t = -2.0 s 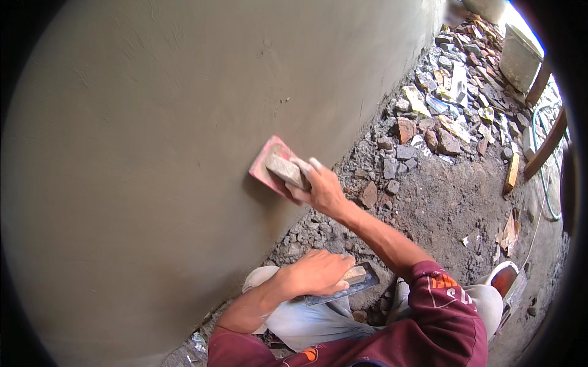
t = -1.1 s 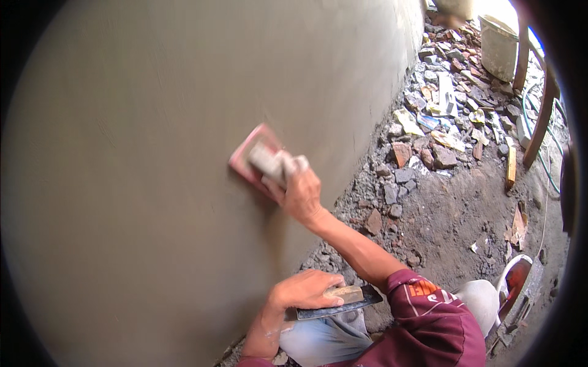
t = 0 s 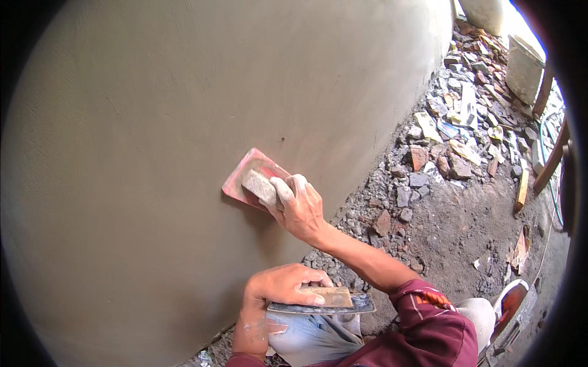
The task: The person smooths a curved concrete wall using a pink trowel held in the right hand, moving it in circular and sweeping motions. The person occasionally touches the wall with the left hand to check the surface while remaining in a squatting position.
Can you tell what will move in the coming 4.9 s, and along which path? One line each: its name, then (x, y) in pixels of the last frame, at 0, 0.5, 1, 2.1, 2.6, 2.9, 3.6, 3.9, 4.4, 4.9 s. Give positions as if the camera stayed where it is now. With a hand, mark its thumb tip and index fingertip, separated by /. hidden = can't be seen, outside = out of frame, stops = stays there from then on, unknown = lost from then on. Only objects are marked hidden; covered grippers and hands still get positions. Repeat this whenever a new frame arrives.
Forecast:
pink float trowel: (256, 183) (297, 167) (318, 172) (329, 150) (282, 193) (349, 100) (315, 207) (361, 144) (309, 247) (311, 227)
steel trowel with wooden handle: (324, 301) (329, 295) (324, 290) (322, 290) (318, 292) (299, 301) (298, 292) (314, 289) (328, 296) (337, 315)
left hand: (322, 304)/(329, 289) (328, 297)/(332, 283) (320, 291)/(326, 280) (312, 293)/(320, 279) (307, 296)/(317, 280) (283, 305)/(296, 289) (282, 297)/(296, 281) (303, 293)/(312, 278) (316, 300)/(325, 282) (329, 320)/(340, 301)
right hand: (267, 190)/(277, 163) (294, 181)/(318, 155) (315, 180)/(338, 164) (329, 150)/(353, 139) (282, 211)/(302, 191) (342, 102)/(370, 95) (319, 203)/(340, 197) (368, 137)/(379, 144) (306, 249)/(314, 236) (308, 226)/(331, 212)

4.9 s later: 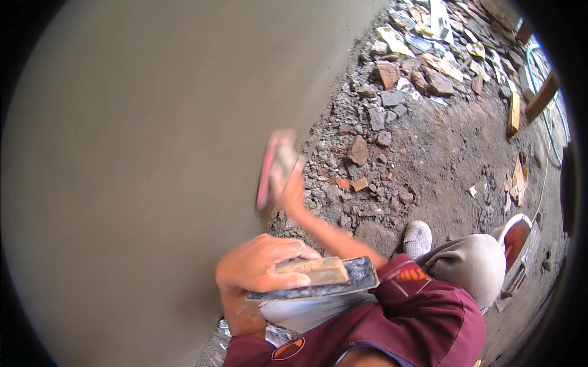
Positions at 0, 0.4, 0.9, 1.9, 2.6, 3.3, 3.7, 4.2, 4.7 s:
pink float trowel: (277, 168) (366, 83) (343, 130) (304, 135) (284, 188) (267, 174) (267, 186) (263, 207) (250, 175)
steel trowel with wooden handle: (313, 277) (313, 260) (306, 248) (301, 254) (306, 260) (310, 278) (311, 278) (318, 276) (312, 283)
left hand: (303, 285)/(315, 258) (304, 265)/(311, 243) (301, 252)/(301, 231) (293, 259)/(296, 236) (296, 268)/(304, 244) (307, 285)/(311, 261) (307, 282)/(314, 258) (313, 282)/(320, 255) (307, 286)/(318, 260)
right hand: (273, 168)/(296, 147) (370, 75)/(371, 76) (345, 121)/(344, 125) (304, 135)/(322, 127) (285, 188)/(300, 173) (263, 183)/(281, 159) (265, 195)/(279, 171) (265, 217)/(273, 196) (248, 186)/(263, 158)

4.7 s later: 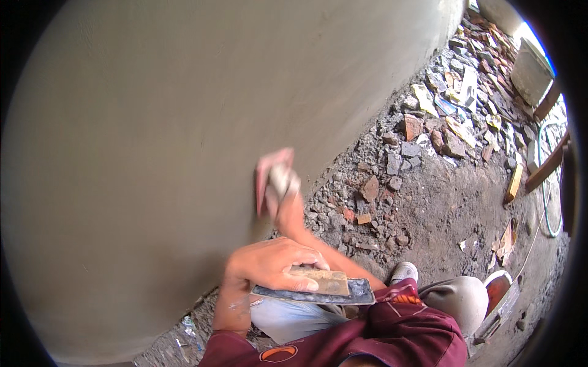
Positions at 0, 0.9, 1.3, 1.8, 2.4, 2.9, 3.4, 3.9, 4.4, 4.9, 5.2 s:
pink float trowel: (275, 181) (246, 76) (230, 183) outside outside (326, 14) (289, 82) outside hidden hidden outside
steel trowel with wooden handle: (316, 286) (312, 289) (307, 292) (307, 283) (315, 266) (320, 262) (329, 253) (342, 241) (346, 233) (352, 236) (346, 233)
left hand: (313, 288)/(324, 268) (311, 292)/(328, 272) (309, 296)/(324, 276) (307, 284)/(321, 264) (314, 264)/(326, 249) (322, 263)/(332, 248) (331, 252)/(334, 238) (343, 239)/(344, 230) (350, 233)/(351, 222) (355, 233)/(355, 224) (348, 230)/(346, 221)
right hand: (268, 190)/(293, 169) (250, 89)/(272, 48) (245, 195)/(233, 178) unknown

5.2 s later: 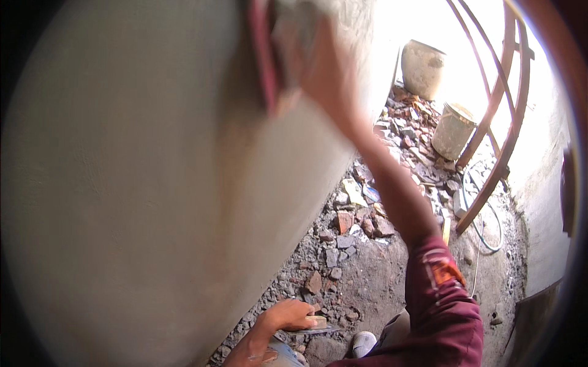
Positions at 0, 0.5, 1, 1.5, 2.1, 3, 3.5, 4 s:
pink float trowel: (277, 50) (344, 25) (353, 19) (360, 21) (309, 75) (287, 128) (230, 219) (310, 186)
steel trowel with wooden handle: (311, 326) (317, 322) (311, 313) (317, 310) (318, 307) (323, 316) (318, 321) (313, 325)
left hand: (314, 323)/(309, 316) (318, 320)/(314, 313) (313, 312)/(307, 308) (319, 308)/(314, 305) (317, 303)/(314, 301) (321, 313)/(317, 310) (322, 310)/(319, 306) (314, 322)/(307, 317)
right hand: (280, 40)/(303, 12) outside (349, 1)/outside (352, 10)/(362, 4) (315, 52)/(329, 34) (285, 131)/(313, 101) (237, 238)/(242, 216) (308, 184)/(324, 165)

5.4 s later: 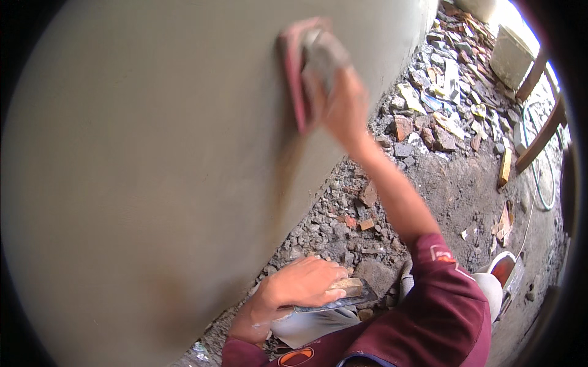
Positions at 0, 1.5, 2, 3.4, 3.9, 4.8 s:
pink float trowel: (306, 72) (356, 189) (431, 147) (493, 130) (455, 97) (456, 85)
steel trowel with wooden handle: (338, 293) (346, 278) (360, 182) (444, 119) (450, 67) (451, 58)
left hand: (343, 293)/(342, 276) (342, 283)/(349, 265) (366, 171)/(363, 166) (447, 115)/(443, 113) (451, 64)/(444, 59) (453, 59)/(446, 50)
right hand: (307, 74)/(320, 47) (364, 183)/(377, 170) (440, 151)/(430, 133) (499, 134)/(492, 132) (457, 93)/(455, 94) (463, 81)/(454, 78)

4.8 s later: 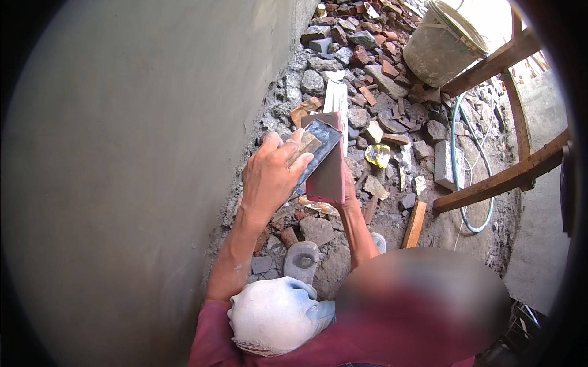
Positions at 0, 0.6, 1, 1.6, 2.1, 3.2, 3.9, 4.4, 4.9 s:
pink float trowel: (326, 163) (359, 145) (380, 150) (364, 130) (336, 120) (265, 111) (320, 122) stops
steel trowel with wooden handle: (305, 154) (311, 189) (293, 177) hidden hidden hidden hidden hidden hidden
left hand: (307, 158)/(297, 132) (310, 196)/(306, 172) (298, 169)/(292, 161) (288, 140)/(289, 116) (217, 27)/outside (203, 80)/(202, 21) (180, 107)/(182, 78) (184, 94)/(175, 96) (180, 88)/(177, 86)
right hand: (338, 155)/(323, 145) (368, 154)/(357, 142) (382, 158)/(375, 150) (375, 137)/(365, 125) (351, 126)/(336, 111) (278, 107)/(284, 107) (332, 118)/(331, 121) stops

